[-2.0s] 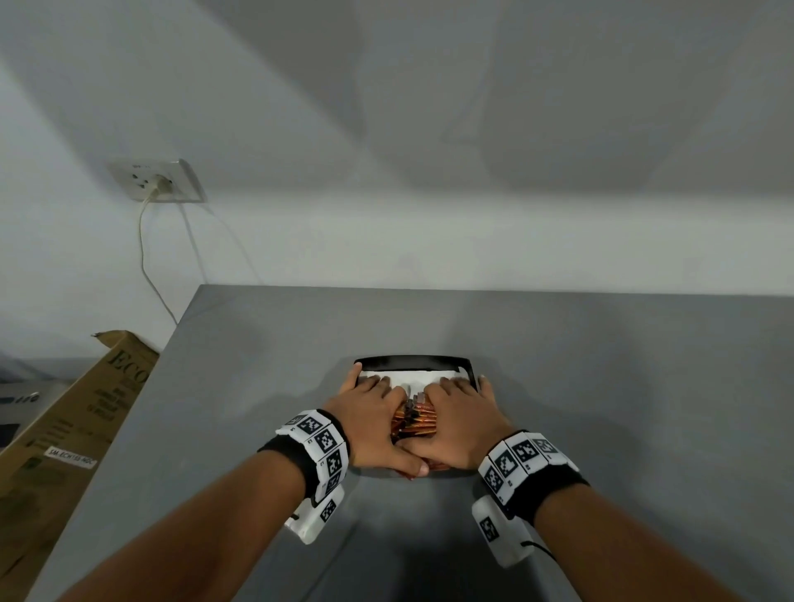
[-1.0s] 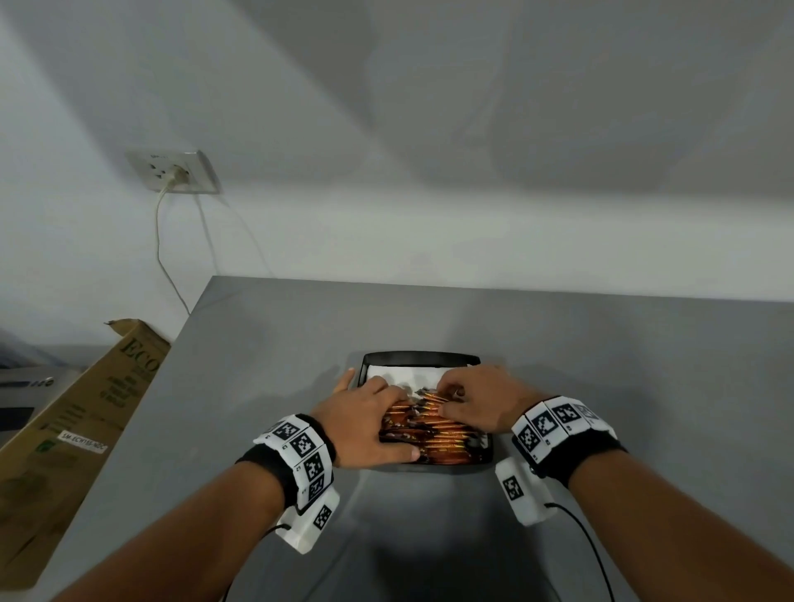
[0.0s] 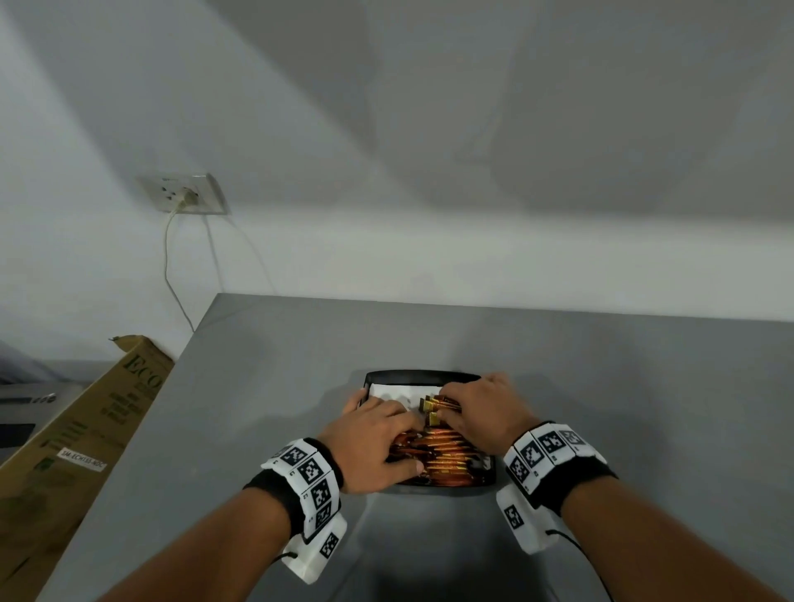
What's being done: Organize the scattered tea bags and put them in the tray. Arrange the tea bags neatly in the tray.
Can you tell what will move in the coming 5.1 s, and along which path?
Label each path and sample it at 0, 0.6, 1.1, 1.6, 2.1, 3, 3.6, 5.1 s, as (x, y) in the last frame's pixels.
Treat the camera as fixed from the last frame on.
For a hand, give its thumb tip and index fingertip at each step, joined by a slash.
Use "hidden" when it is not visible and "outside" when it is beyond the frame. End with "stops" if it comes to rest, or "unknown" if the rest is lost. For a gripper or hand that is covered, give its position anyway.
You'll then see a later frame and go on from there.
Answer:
bunch of orange tea bags: (438, 407) (437, 406) (449, 374) (428, 410) (437, 432) (442, 434) (412, 448) (404, 422)
left hand: (421, 462)/(422, 426) (418, 461)/(416, 421) (427, 422)/(407, 380) (448, 396)/(453, 375) (447, 430)/(450, 387) (438, 431)/(452, 399) (419, 404)/(425, 415) (426, 426)/(415, 401)
right hand: (435, 404)/(442, 401) (437, 405)/(436, 386) (456, 378)/(454, 371) (452, 406)/(455, 349) (436, 462)/(442, 374) (470, 428)/(471, 399) (480, 424)/(463, 415) (474, 461)/(450, 440)

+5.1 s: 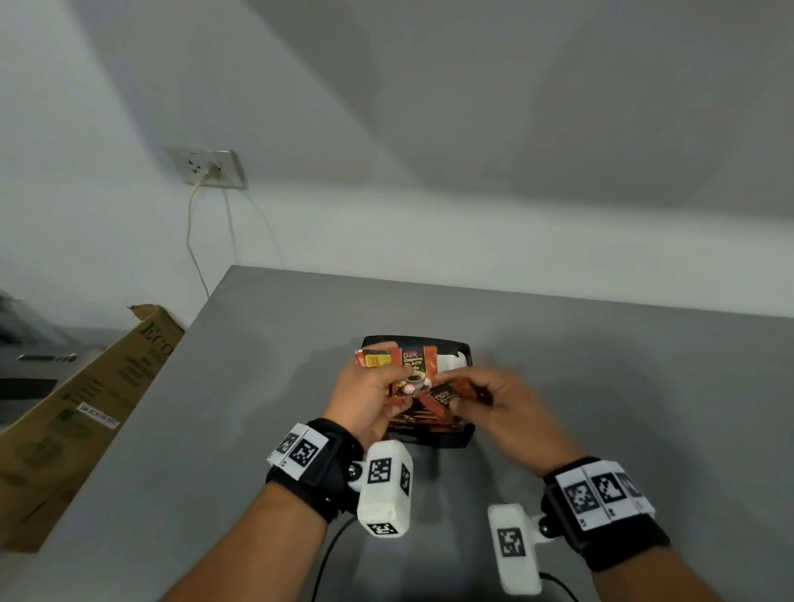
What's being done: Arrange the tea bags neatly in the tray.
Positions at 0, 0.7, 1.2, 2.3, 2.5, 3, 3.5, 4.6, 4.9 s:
bunch of orange tea bags: (395, 369) (407, 374) (392, 366) (401, 372) (408, 381) (400, 369) (414, 370) (419, 376) (412, 373)
left hand: (414, 373)/(405, 351) (427, 377)/(421, 354) (404, 373)/(391, 346) (407, 371)/(393, 348) (421, 379)/(408, 345) (401, 367)/(401, 357) (429, 367)/(441, 353) (432, 392)/(435, 346) (438, 396)/(424, 343)
right hand: (453, 401)/(432, 379) (449, 366)/(435, 357) (458, 386)/(444, 364) (451, 394)/(440, 366) (453, 383)/(440, 362) (469, 370)/(454, 353) (416, 383)/(427, 333) (405, 417)/(399, 342) (425, 372)/(412, 353)

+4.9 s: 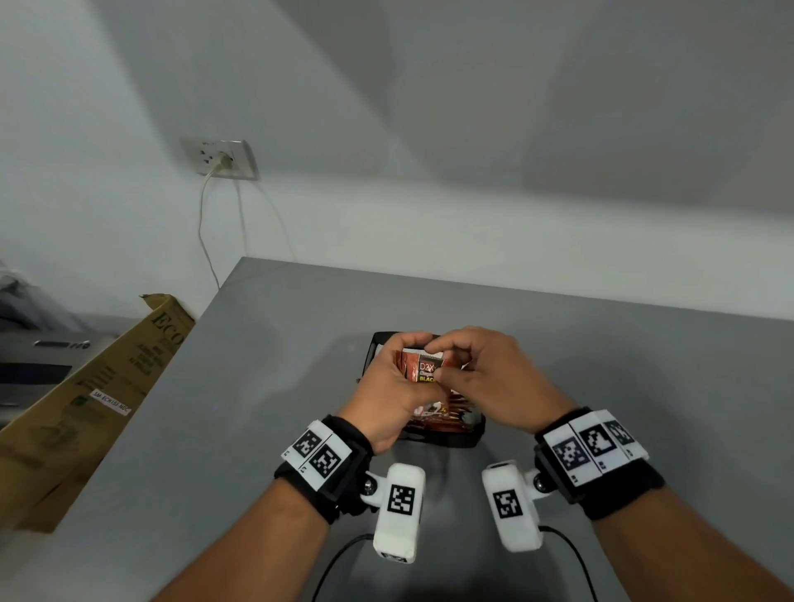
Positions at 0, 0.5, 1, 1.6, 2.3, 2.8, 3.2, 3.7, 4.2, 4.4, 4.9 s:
bunch of orange tea bags: (423, 372) (357, 348) (371, 351) (392, 358) (361, 340) (362, 343) (387, 342) (330, 344) (332, 347) (352, 344) (360, 338)
orange tea bag: hidden (454, 311) (455, 343) (461, 336) stops
left hand: (449, 398)/(436, 342) (383, 347)/(373, 327) (391, 355)/(384, 338) (407, 376)/(398, 337) (381, 342)/(373, 327) (376, 357)/(377, 333) (405, 364)/(390, 332) (354, 349)/(345, 331) (344, 360)/(346, 336) (367, 357)/(356, 329) (385, 342)/(378, 325)
right hand: (436, 372)/(424, 353) (476, 312)/(477, 312) (473, 340)/(464, 341) (469, 330)/(467, 316) (441, 331)/(428, 336) (442, 329)/(431, 333) (411, 334)/(404, 320) (416, 326)/(400, 328) (411, 322)/(399, 325) (398, 319)/(391, 312) (473, 329)/(465, 326)

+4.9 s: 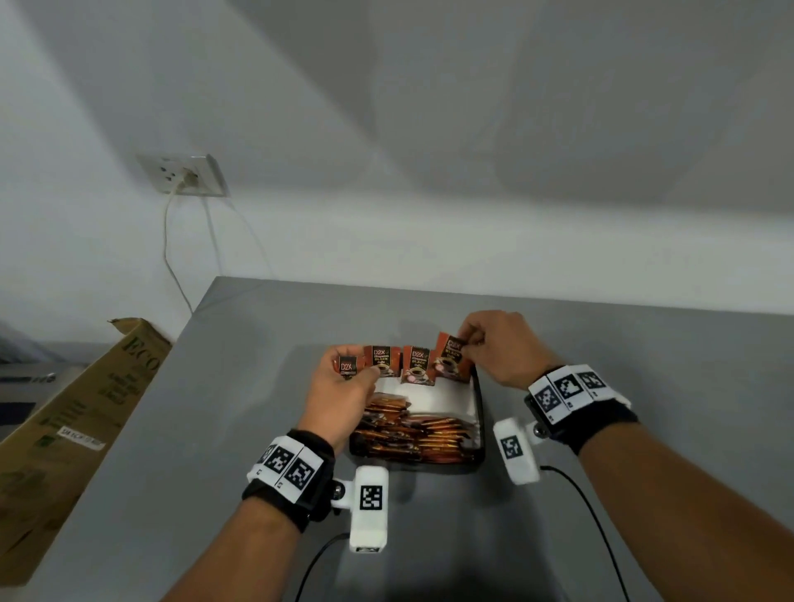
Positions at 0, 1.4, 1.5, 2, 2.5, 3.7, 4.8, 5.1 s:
bunch of orange tea bags: (347, 367) (339, 369) (336, 372) (353, 377) (381, 360) hidden hidden hidden
orange tea bag: (452, 356) (446, 386) hidden hidden hidden hidden hidden hidden
left hand: (375, 370)/(366, 352) (357, 379)/(366, 359) (354, 379)/(359, 358) (371, 391)/(365, 371) (380, 387)/(365, 355) (360, 416)/(349, 390) (365, 418)/(357, 399) (366, 408)/(361, 397)
right hand: (468, 349)/(459, 346) (435, 350)/(420, 355) (434, 357)/(419, 361) (436, 354)/(427, 360) (400, 351)/(389, 349) (379, 399)/(381, 386) (395, 390)/(398, 390) (391, 398)/(390, 393)

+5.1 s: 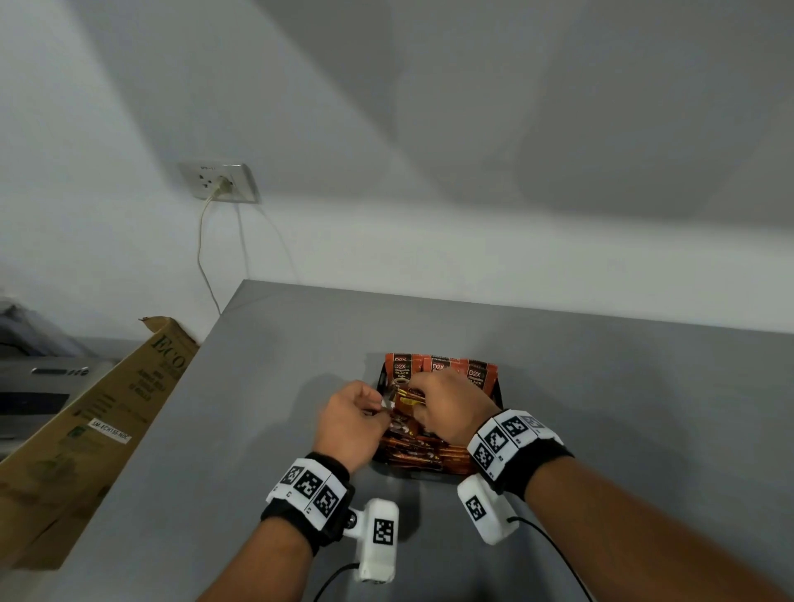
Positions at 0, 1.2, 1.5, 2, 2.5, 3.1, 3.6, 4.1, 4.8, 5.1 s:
bunch of orange tea bags: (407, 398) (435, 376) (432, 392) (438, 386) (437, 385) (440, 394) (432, 402) (430, 412) (431, 391) (378, 384)
left hand: (387, 415)/(382, 404) (425, 367)/(428, 355) (430, 384)/(424, 359) (420, 390)/(405, 355) (420, 393)/(410, 360) (425, 385)/(426, 365) (423, 368)/(447, 374) (444, 423)/(445, 374) (457, 418)/(433, 358) (405, 388)/(393, 363)
right hand: (412, 406)/(411, 401) (451, 367)/(458, 354) (451, 405)/(439, 390) (462, 390)/(469, 374) (473, 377)/(466, 366) (454, 393)/(443, 382) (438, 396)/(435, 371) (425, 455)/(402, 373) (454, 394)/(441, 374) (498, 371)/(497, 370)

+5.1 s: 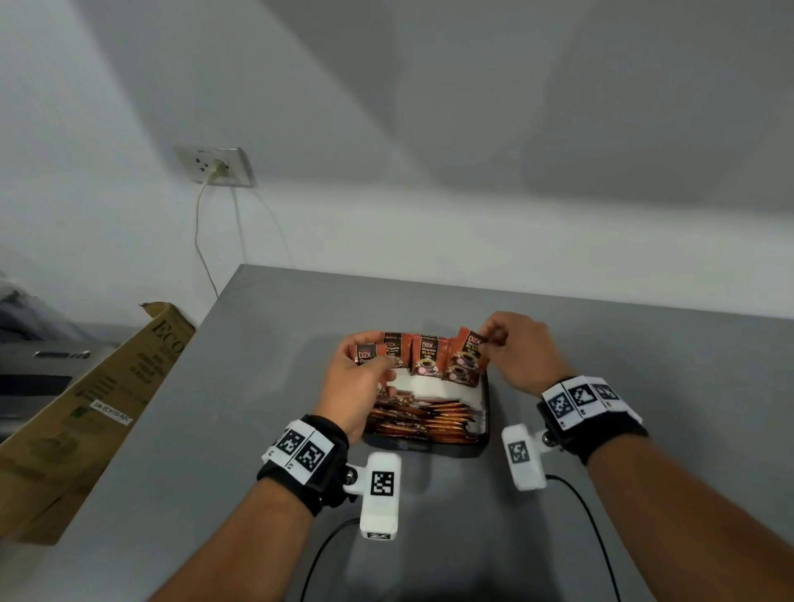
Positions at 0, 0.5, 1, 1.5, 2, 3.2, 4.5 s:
bunch of orange tea bags: (367, 356) (374, 359) (404, 365) (362, 360) (364, 359) (336, 365) hidden
orange tea bag: (466, 356) (460, 366) (456, 379) (456, 379) hidden hidden hidden
left hand: (392, 360)/(382, 337) (390, 377)/(390, 348) (426, 387)/(412, 348) (374, 374)/(372, 347) (377, 376)/(377, 351) (354, 368)/(351, 350) (351, 374)/(347, 352)
right hand: (483, 346)/(481, 344) (472, 359)/(466, 355) (436, 352)/(431, 339) (438, 352)/(429, 348) (444, 345)/(430, 351) (417, 347)/(401, 352) (413, 344)/(395, 349)

